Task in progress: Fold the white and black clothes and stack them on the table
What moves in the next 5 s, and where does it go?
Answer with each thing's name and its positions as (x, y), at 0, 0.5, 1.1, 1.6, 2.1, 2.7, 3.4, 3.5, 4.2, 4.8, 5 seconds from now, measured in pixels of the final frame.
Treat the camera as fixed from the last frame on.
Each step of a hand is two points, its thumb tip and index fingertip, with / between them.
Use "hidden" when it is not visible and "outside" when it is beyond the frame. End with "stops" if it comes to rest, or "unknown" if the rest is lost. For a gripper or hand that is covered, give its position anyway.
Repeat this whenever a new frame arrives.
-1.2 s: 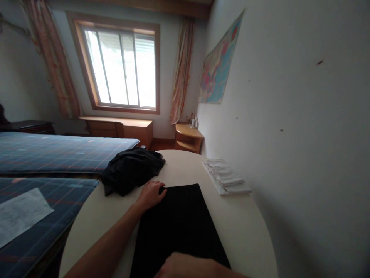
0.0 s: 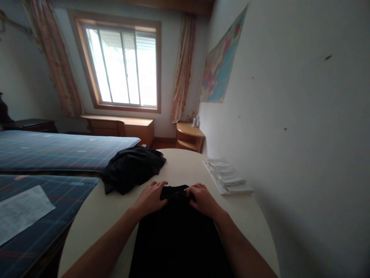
plain black garment: (179, 233) (179, 231) (182, 222) (188, 217) (188, 221) (188, 236) (187, 237) (187, 237) (189, 230) (192, 214) (189, 217)
left hand: (164, 199)/(168, 185) (163, 189)/(165, 182) (167, 179)/(170, 176) (174, 171)/(178, 167) (170, 181)/(175, 177) (151, 246)/(167, 244) (152, 202)/(158, 197) (155, 203)/(160, 193) (161, 199)/(164, 194) (169, 199)/(170, 183) (171, 199)/(173, 186)
right hand: (193, 200)/(187, 197) (188, 189)/(187, 183) (198, 181)/(196, 177) (208, 176)/(206, 171) (212, 188)/(208, 181) (229, 263)/(205, 242) (231, 233)/(221, 228) (232, 217)/(225, 205) (221, 209)/(213, 202) (225, 195)/(217, 187) (202, 191)/(203, 185)

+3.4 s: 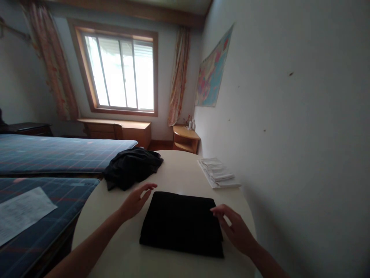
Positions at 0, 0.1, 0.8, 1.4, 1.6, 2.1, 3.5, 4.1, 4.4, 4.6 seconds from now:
plain black garment: (182, 222) (182, 222) (184, 217) (187, 203) (184, 204) (180, 206) (182, 204) (176, 199) stops
left hand: (152, 194)/(157, 190) (154, 195)/(159, 188) (159, 191)/(162, 188) (166, 191)/(167, 178) (168, 191)/(170, 180) (164, 190)/(169, 182) (159, 183)/(161, 182) (154, 180)/(157, 178) (154, 180)/(156, 179) (156, 180)/(160, 177)
right hand: (218, 215)/(210, 212) (220, 205)/(215, 195) (211, 199)/(205, 194) (215, 187)/(208, 181) (195, 183)/(195, 178) (182, 194)/(180, 181) (189, 207)/(188, 198) (181, 208)/(175, 201) (182, 203)/(176, 199) (181, 202)/(175, 198)

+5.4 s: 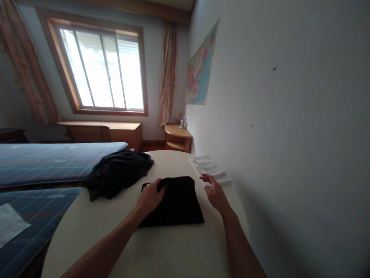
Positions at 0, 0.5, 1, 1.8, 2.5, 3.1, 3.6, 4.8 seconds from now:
plain black garment: (173, 202) (172, 199) (173, 204) (171, 204) (169, 204) (167, 205) (164, 205) (185, 216)
left hand: (165, 185)/(165, 184) (165, 176)/(165, 175) (165, 191)/(168, 188) (170, 202)/(169, 201) (140, 223)/(161, 212) (165, 199)/(164, 185) (153, 192)/(152, 184) (158, 184)/(158, 178)
right hand: (204, 185)/(201, 176) (191, 189)/(190, 179) (192, 185)/(188, 184) (185, 219)/(178, 197) (200, 217)/(186, 212) (168, 202)/(172, 186) (168, 203)/(173, 188) (180, 194)/(180, 188)

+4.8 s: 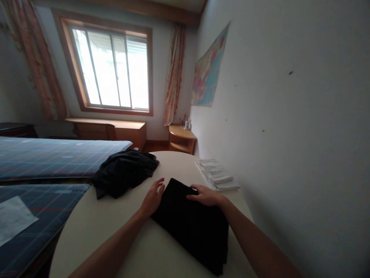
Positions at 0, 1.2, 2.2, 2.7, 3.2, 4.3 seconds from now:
plain black garment: (194, 222) hidden (219, 171) stops
black Nike T-shirt: (124, 171) (124, 171) (124, 171) (124, 171) (129, 168) (166, 198)
left hand: (164, 186)/(165, 180) (168, 199)/(167, 189) (150, 185)/(148, 175) (128, 182)/(123, 172) (140, 179)/(143, 175) (152, 182)/(155, 184)

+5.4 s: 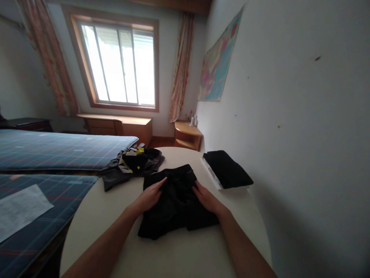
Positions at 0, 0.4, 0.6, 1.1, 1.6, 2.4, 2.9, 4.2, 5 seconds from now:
black Nike T-shirt: (175, 202) (178, 224) (178, 200) (175, 217) (175, 194) (176, 184) (175, 183) (177, 182) (172, 180)
left hand: (162, 190)/(167, 176) (162, 186)/(166, 183) (154, 172)/(152, 168) (157, 196)/(163, 185) (165, 191)/(164, 181) (155, 175)/(152, 177) (156, 180)/(155, 174) (141, 171)/(138, 169) (138, 170)/(134, 166)
right hand: (193, 186)/(190, 183) (197, 185)/(191, 183) (206, 174)/(204, 170) (194, 206)/(192, 199) (197, 192)/(199, 180) (209, 180)/(210, 177) (200, 194)/(197, 188) (219, 175)/(219, 173) (205, 180)/(205, 179)

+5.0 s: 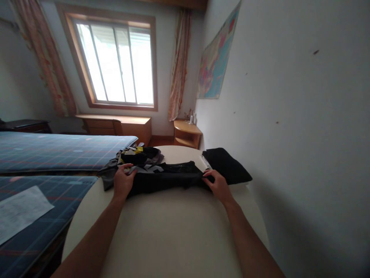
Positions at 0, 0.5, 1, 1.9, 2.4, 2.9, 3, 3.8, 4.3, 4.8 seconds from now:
black Nike T-shirt: (171, 178) (172, 185) (174, 184) (175, 182) (176, 181) (177, 181) (177, 181) (177, 181) (177, 191) (180, 204)
left hand: (137, 169)/(133, 165) (143, 170)/(141, 165) (175, 209)/(180, 202) (173, 201)/(174, 193) (167, 188)/(169, 186) (165, 194)/(171, 187) (163, 191)/(168, 188) (160, 182)/(162, 181) (165, 208)/(164, 209) (175, 210)/(178, 204)
right hand: (204, 177)/(204, 177) (209, 175)/(208, 171) (198, 190)/(197, 176) (214, 174)/(210, 170) (209, 175)/(205, 171) (218, 167)/(217, 168) (219, 167)/(218, 168) (229, 167)/(225, 165) (230, 165)/(222, 172) (240, 168)/(221, 176)

